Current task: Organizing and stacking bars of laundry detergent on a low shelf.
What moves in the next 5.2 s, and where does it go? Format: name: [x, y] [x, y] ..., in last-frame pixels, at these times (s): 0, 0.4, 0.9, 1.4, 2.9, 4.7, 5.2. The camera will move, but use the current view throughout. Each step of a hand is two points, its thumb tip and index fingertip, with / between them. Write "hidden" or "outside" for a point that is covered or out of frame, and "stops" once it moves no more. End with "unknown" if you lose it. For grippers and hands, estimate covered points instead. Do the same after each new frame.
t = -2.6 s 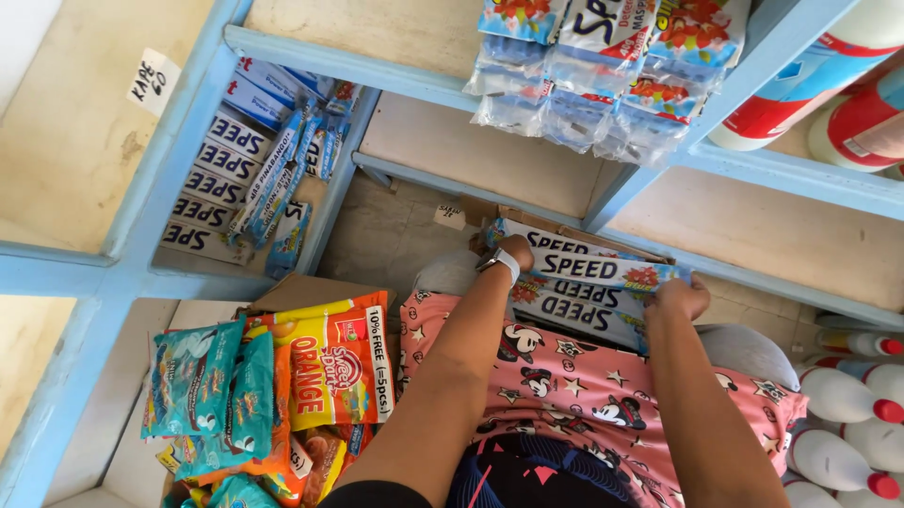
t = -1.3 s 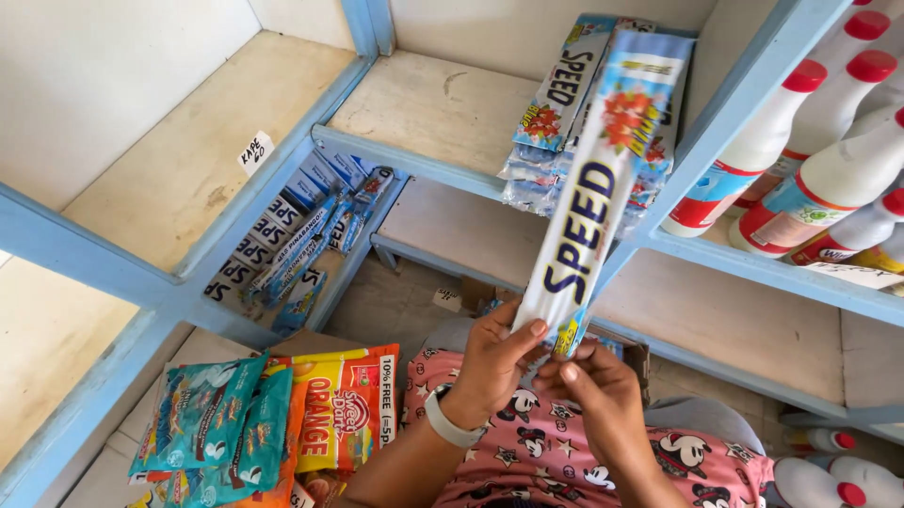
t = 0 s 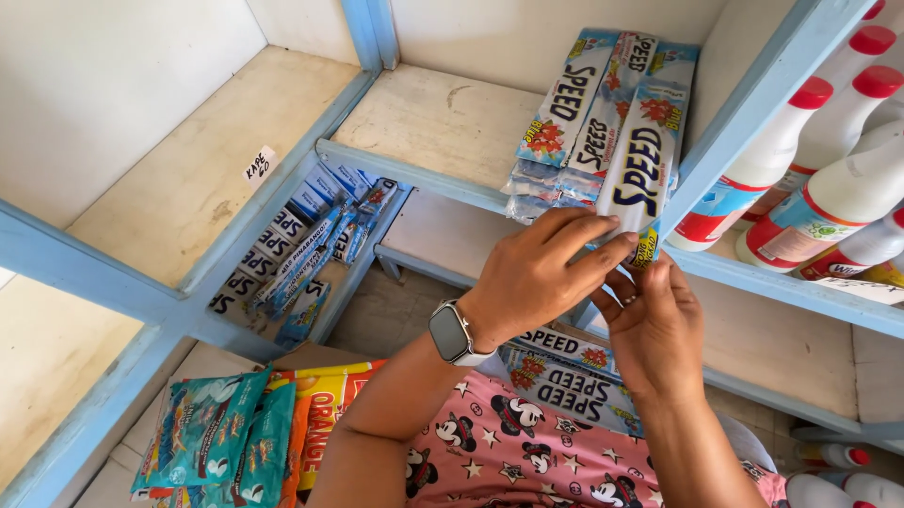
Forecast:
Speed Blue detergent bar: [644, 167] [641, 159] [645, 133] [649, 105] [657, 101] stops
left hand: [606, 261]/[632, 235] [605, 258]/[628, 239] [602, 205]/[615, 193] [613, 162]/[622, 153] [620, 171]/[639, 156] [615, 175]/[619, 146] [622, 187]/[620, 147]
right hand: [663, 269]/[640, 252] [643, 255]/[654, 238] [641, 201]/[635, 181] [646, 162]/[632, 155] [695, 187]/[699, 181] unknown

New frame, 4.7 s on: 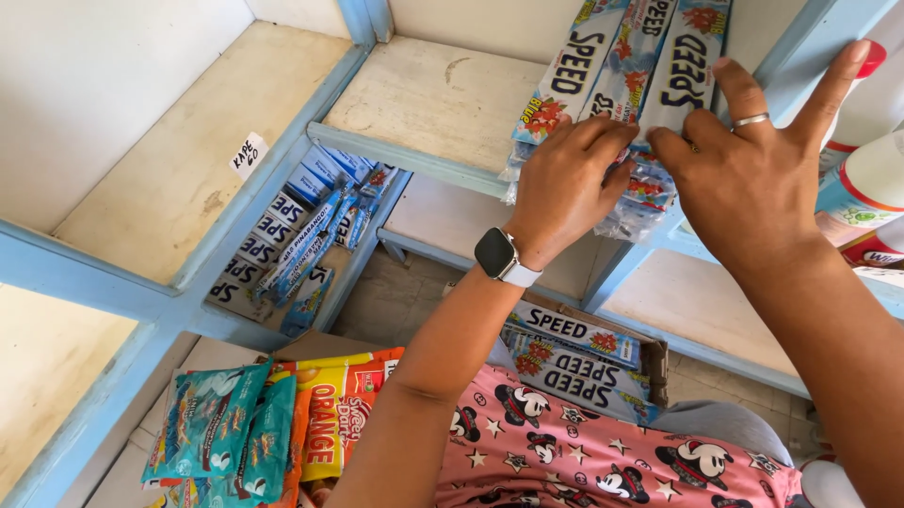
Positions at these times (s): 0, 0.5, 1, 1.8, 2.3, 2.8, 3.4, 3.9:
left hand: [629, 163]/[634, 129] [637, 176]/[635, 129] [614, 191]/[536, 83] [618, 170]/[577, 106] [621, 172]/[577, 102] [596, 183]/[525, 86] [548, 138]/[532, 89] [580, 152]/[595, 138]

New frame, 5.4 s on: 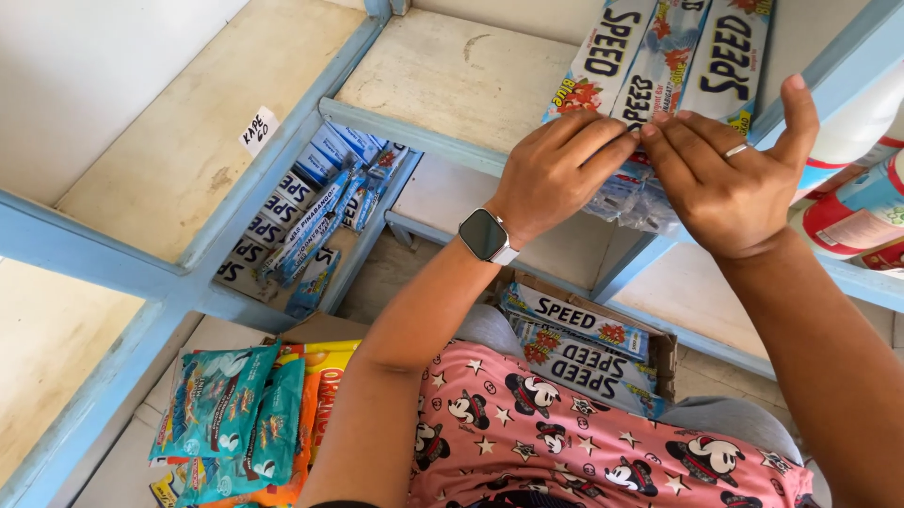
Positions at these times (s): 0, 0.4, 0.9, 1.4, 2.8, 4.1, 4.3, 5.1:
Speed Blue detergent bar: [730, 59] [736, 48] [737, 50] [742, 40] stops
Speed Blue detergent bar: [576, 317] [576, 317] [576, 317] [576, 317] [587, 322] [700, 379] [727, 380] [646, 172]
left hand: [612, 155]/[628, 138] [619, 158]/[635, 137] [607, 104]/[569, 57] [574, 178]/[531, 121] [537, 303]/[521, 290] [567, 351]/[574, 343] [576, 402]/[589, 387] [564, 318]/[570, 282]
right hand: [665, 140]/[658, 132] [672, 161]/[654, 130] [650, 154]/[653, 146] [606, 282]/[617, 237] [635, 350]/[643, 348] [801, 376]/[810, 374] [818, 353]/[857, 342] [601, 331]/[602, 317]

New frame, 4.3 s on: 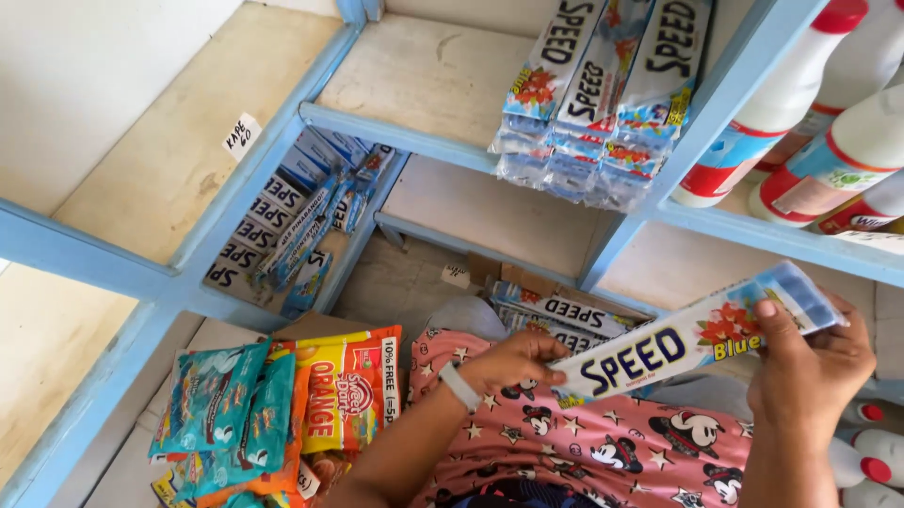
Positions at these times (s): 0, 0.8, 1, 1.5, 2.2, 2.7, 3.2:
Speed Blue detergent bar: [685, 340] [587, 149] [571, 161] [555, 133] [536, 70] [552, 37] [564, 24]
left hand: [560, 381]/[572, 368] [535, 290]/[541, 260] [526, 274]/[516, 222] [521, 263]/[551, 229] [548, 146]/[560, 120] [557, 124]/[566, 107] [557, 114]/[560, 92]
right hand: [763, 311]/[796, 300] [572, 303]/[572, 291] [567, 281]/[572, 278] [580, 219]/[576, 221] [634, 157]/[639, 141] [594, 137]/[579, 106] [603, 116]/[608, 105]

